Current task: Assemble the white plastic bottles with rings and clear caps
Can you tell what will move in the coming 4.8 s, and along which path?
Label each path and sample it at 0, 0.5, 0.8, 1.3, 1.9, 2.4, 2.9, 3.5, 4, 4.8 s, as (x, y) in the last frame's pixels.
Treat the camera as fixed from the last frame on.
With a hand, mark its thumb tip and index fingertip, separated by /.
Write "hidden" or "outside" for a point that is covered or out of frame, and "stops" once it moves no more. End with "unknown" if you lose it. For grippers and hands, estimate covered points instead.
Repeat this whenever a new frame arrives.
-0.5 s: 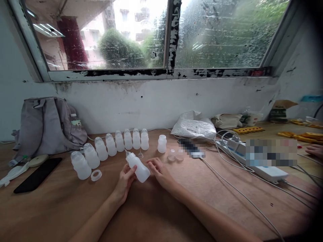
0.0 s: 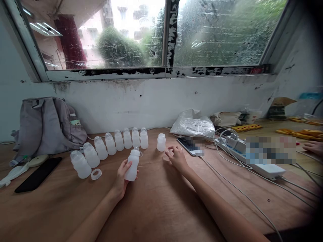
white plastic baby bottle: (132, 167) (138, 172) (135, 170) (135, 171) (139, 179) (143, 185) (138, 166) (152, 141) stops
clear plastic cap: (167, 157) (154, 155) (157, 153) (149, 162) (153, 176) (157, 178) (148, 155) (152, 133) stops
white plastic screw ring: (96, 174) (96, 174) (96, 174) (96, 174) (96, 174) (96, 174) (96, 174) (96, 174) (96, 174) (133, 171)
clear silicone nipple: (141, 154) (141, 154) (141, 154) (141, 154) (141, 154) (141, 154) (141, 154) (141, 154) (141, 154) (142, 168)
left hand: (132, 162)/(133, 159) (135, 164)/(138, 164) (131, 162)/(134, 165) (129, 162)/(133, 166) (131, 168)/(134, 176) (131, 173)/(137, 182) (126, 163)/(132, 164) (131, 170)/(128, 162) (122, 166)/(118, 163) (136, 174)/(134, 163)
right hand: (168, 151)/(168, 149) (161, 151)/(159, 151) (163, 149)/(162, 150) (155, 159)/(155, 159) (155, 165)/(153, 174) (157, 168)/(156, 176) (150, 157)/(151, 152) (153, 134)/(153, 130) (142, 150)/(142, 151) (144, 173)/(139, 171)

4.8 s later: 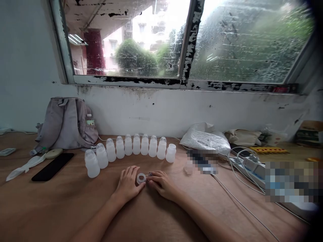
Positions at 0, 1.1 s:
left hand: (143, 181)/(142, 170) (147, 186)/(146, 175)

